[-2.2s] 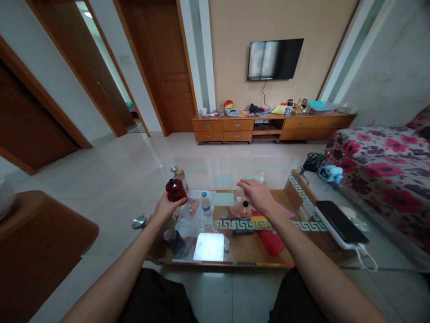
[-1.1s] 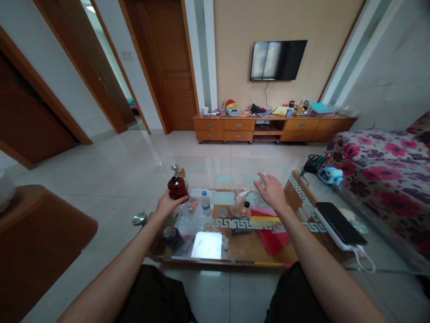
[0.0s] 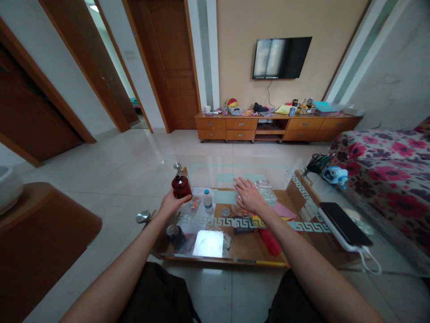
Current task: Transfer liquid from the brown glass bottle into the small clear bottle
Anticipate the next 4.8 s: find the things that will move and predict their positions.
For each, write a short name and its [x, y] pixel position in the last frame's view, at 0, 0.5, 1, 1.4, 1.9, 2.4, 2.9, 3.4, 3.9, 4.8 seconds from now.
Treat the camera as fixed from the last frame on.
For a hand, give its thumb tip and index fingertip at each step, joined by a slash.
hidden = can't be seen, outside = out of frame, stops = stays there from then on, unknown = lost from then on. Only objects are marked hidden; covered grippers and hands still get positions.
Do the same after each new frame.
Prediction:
brown glass bottle: [181, 187] [181, 187] [181, 186] [181, 187] [181, 188] [181, 188] [181, 187] [181, 188] [181, 188] [196, 186]
small clear bottle: [266, 193] [266, 193] [266, 193] [266, 193] [266, 193] [262, 195] [263, 195] [265, 196] [266, 191] [250, 185]
white pump cap: hidden hidden [240, 196] [245, 189] [245, 189] [245, 189] [245, 189] [245, 189] [245, 189] hidden
left hand: [191, 197]/[183, 188] [191, 197]/[184, 188] [191, 197]/[184, 189] [191, 198]/[183, 188] [190, 198]/[183, 188] [191, 198]/[183, 188] [191, 198]/[183, 188] [191, 198]/[183, 189] [191, 193]/[181, 184] [202, 195]/[196, 181]
right hand: [239, 198]/[234, 186] [238, 202]/[236, 197] [240, 199]/[237, 196] [258, 191]/[254, 185] [267, 191]/[267, 190] [265, 194]/[266, 189] [265, 194]/[268, 190] [270, 207]/[266, 190] [270, 202]/[271, 186] [250, 194]/[254, 178]

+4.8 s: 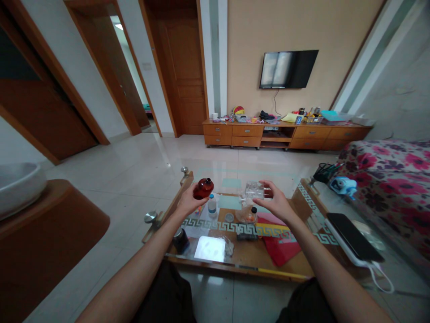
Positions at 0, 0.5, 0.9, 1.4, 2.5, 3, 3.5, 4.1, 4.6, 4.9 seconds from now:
brown glass bottle: [203, 189] [219, 196] [226, 203] stops
small clear bottle: [255, 190] [253, 192] [251, 193] [250, 196] stops
left hand: [208, 198]/[203, 184] [222, 206]/[221, 192] [227, 215]/[229, 199] [227, 215]/[228, 199] [229, 216]/[225, 202] stops
right hand: [255, 200]/[259, 184] [253, 201]/[256, 183] [250, 203]/[252, 183] [251, 204]/[249, 185] [254, 203]/[246, 184] stops

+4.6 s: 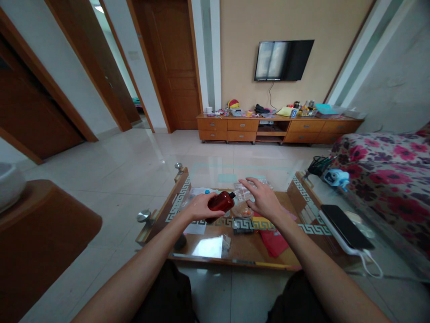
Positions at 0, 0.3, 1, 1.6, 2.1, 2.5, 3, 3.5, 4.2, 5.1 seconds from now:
brown glass bottle: [222, 203] [222, 202] [225, 198] [227, 194] [234, 196] [231, 200] [228, 199] [229, 199] [228, 199] [225, 199]
small clear bottle: [244, 192] [243, 191] [247, 185] [246, 182] [253, 184] [248, 188] [244, 187] [245, 185] [244, 185] [241, 184]
left hand: [224, 214]/[220, 200] [224, 213]/[220, 200] [227, 210]/[222, 194] [230, 206]/[224, 191] [237, 206]/[231, 193] [234, 210]/[230, 192] [231, 210]/[226, 192] [232, 210]/[228, 192] [234, 214]/[228, 192] [230, 212]/[226, 193]
right hand: [252, 198]/[241, 180] [252, 198]/[240, 180] [256, 193]/[243, 175] [257, 188]/[244, 172] [263, 190]/[251, 174] [260, 193]/[246, 179] [254, 192]/[240, 177] [255, 192]/[241, 178] [255, 192]/[239, 178] [252, 191]/[234, 178]

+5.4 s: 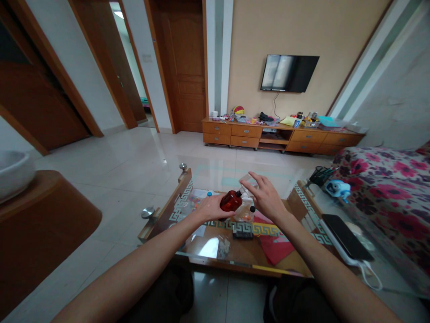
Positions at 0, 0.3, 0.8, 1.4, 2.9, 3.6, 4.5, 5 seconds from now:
right hand: [257, 195]/[241, 181] [257, 195]/[241, 182] [255, 193]/[240, 183] [252, 193]/[238, 184] [249, 195]/[234, 186] [251, 195]/[233, 186] [248, 195]/[234, 187] [252, 194]/[235, 186]

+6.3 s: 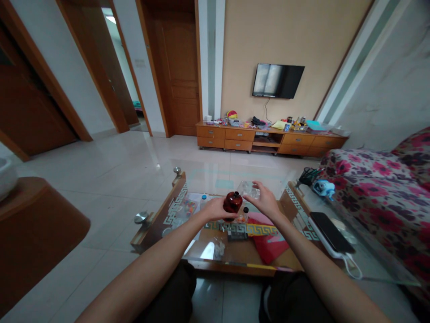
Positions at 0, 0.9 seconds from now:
brown glass bottle: [232, 203] [218, 206]
small clear bottle: [250, 190] [260, 198]
left hand: [238, 217]/[234, 203] [222, 219]/[221, 207]
right hand: [246, 196]/[253, 183] [261, 206]/[264, 191]

